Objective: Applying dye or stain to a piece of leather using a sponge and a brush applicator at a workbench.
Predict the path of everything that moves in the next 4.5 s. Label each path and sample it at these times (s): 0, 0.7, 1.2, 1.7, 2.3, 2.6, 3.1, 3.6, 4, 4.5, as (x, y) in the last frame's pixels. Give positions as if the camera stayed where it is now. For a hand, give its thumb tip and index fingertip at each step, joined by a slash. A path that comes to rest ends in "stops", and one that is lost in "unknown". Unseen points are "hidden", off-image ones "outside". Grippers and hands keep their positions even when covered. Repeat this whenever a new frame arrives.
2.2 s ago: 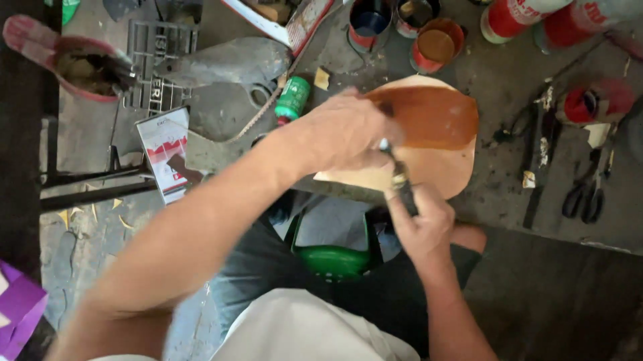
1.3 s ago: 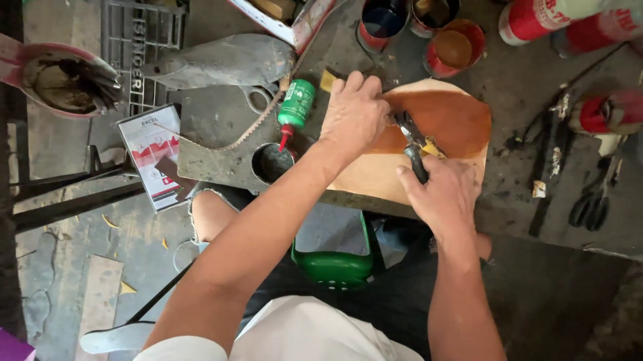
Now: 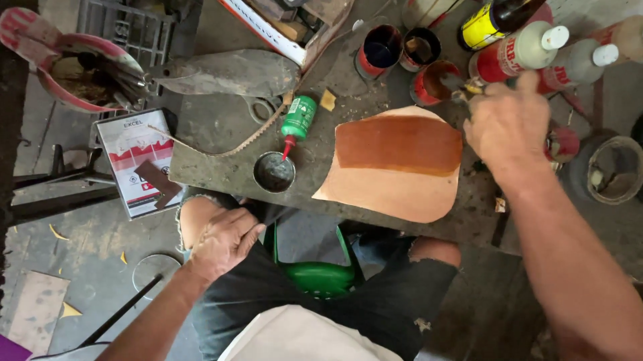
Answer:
small dye-soaked sponge: (448, 81) (382, 161) (399, 174) (455, 185) (461, 168) (444, 85) (443, 68) (391, 150) (358, 163) (345, 157)
black and yellow pliers: (472, 93) (405, 197) (413, 210) (467, 224) (479, 209) (481, 120) (473, 86) (417, 185) (380, 196) (372, 186)
left hand: (261, 227)/(249, 234) (261, 210)/(238, 222) (257, 215)/(237, 220) (257, 213)/(236, 220) (251, 210)/(238, 217) (252, 209)/(238, 217) (248, 208)/(231, 218) (251, 210)/(237, 218) stops
right hand: (465, 121)/(486, 119) (387, 214)/(403, 211) (400, 228)/(412, 233) (452, 239)/(466, 240) (457, 220)/(482, 222) (471, 140)/(487, 133) (470, 104)/(481, 91) (411, 202)/(417, 191) (372, 212)/(381, 211) (360, 206)/(374, 203)

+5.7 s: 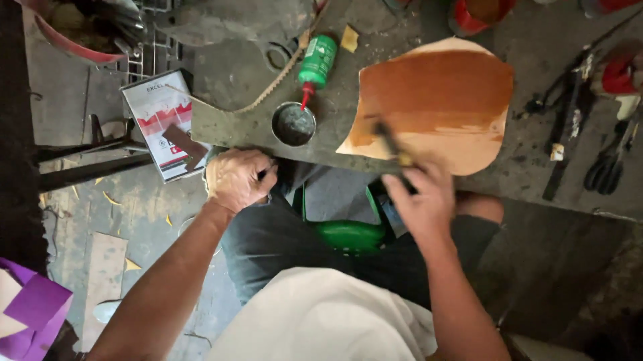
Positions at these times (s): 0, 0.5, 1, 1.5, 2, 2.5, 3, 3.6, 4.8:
small dye-soaked sponge: (372, 124) (362, 141) (363, 148) (367, 152) (407, 156) (402, 154) (456, 145) (486, 126) (457, 148)
black and yellow pliers: (399, 159) (393, 172) (389, 182) (390, 186) (427, 194) (420, 193) (465, 188) (493, 167) (477, 188)
right hand: (387, 176)/(400, 173) (382, 193)/(396, 188) (377, 201)/(393, 200) (379, 203)/(392, 203) (410, 208)/(425, 211) (405, 208)/(418, 210) (446, 200)/(462, 207) (472, 175)/(487, 183) (459, 204)/(475, 208)

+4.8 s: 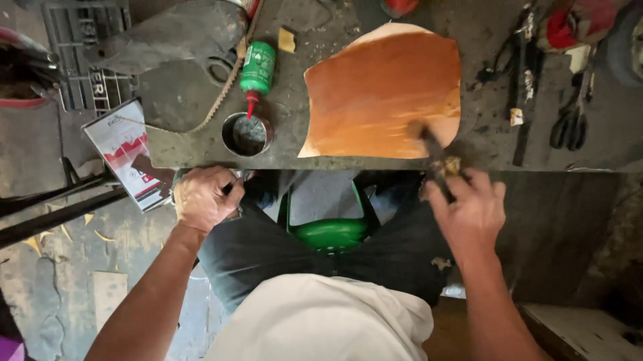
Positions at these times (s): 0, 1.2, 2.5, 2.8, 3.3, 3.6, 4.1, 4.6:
small dye-soaked sponge: (417, 129) outside (438, 114) (413, 115) (417, 57) (408, 53) (425, 144) (421, 151)
black and yellow pliers: (443, 165) outside (460, 154) (433, 150) (429, 97) (421, 90) (453, 182) (451, 184)
left hand: (245, 178)/(231, 189) (239, 176)/(226, 193) (246, 180)/(230, 189) (246, 181)/(231, 189) (245, 179)/(231, 190) (246, 181)/(230, 190) (245, 181)/(231, 191) (328, 193)/(328, 175)
right hand: (429, 185)/(445, 186) (456, 6)/(486, 2) (444, 171)/(460, 174) (421, 167)/(435, 169) (408, 115)/(423, 121) (404, 106)/(421, 111) (439, 199)/(454, 202) (441, 203)/(454, 200)

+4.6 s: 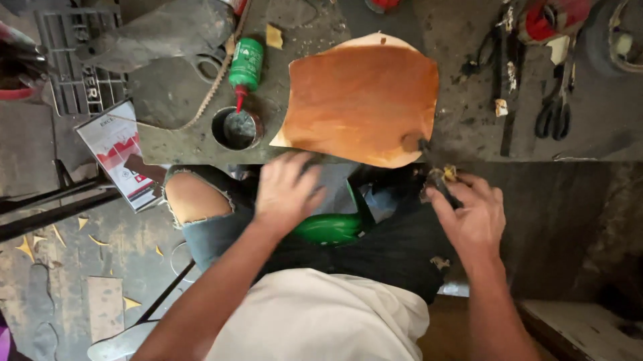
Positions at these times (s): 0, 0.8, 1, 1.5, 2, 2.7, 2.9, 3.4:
small dye-soaked sponge: (411, 143) (416, 140) (433, 118) (429, 134) (415, 103) (383, 126) (422, 133) (342, 108)
black and yellow pliers: (441, 174) (444, 174) (460, 153) (455, 171) (435, 139) (406, 163) (438, 174) (364, 142)
left hand: (321, 187)/(319, 168) (373, 156)/(363, 135) (373, 158)/(362, 135) (372, 159)/(360, 136) (357, 158)/(339, 148) (310, 153)/(297, 143) (309, 150)/(297, 143) (295, 146)/(291, 143)
right hand: (431, 194)/(444, 191) (434, 196)/(448, 193) (446, 169)/(463, 170) (441, 187)/(454, 192) (421, 156)/(437, 158) (394, 179)/(406, 177) (422, 184)/(435, 190) (354, 160)/(367, 159)

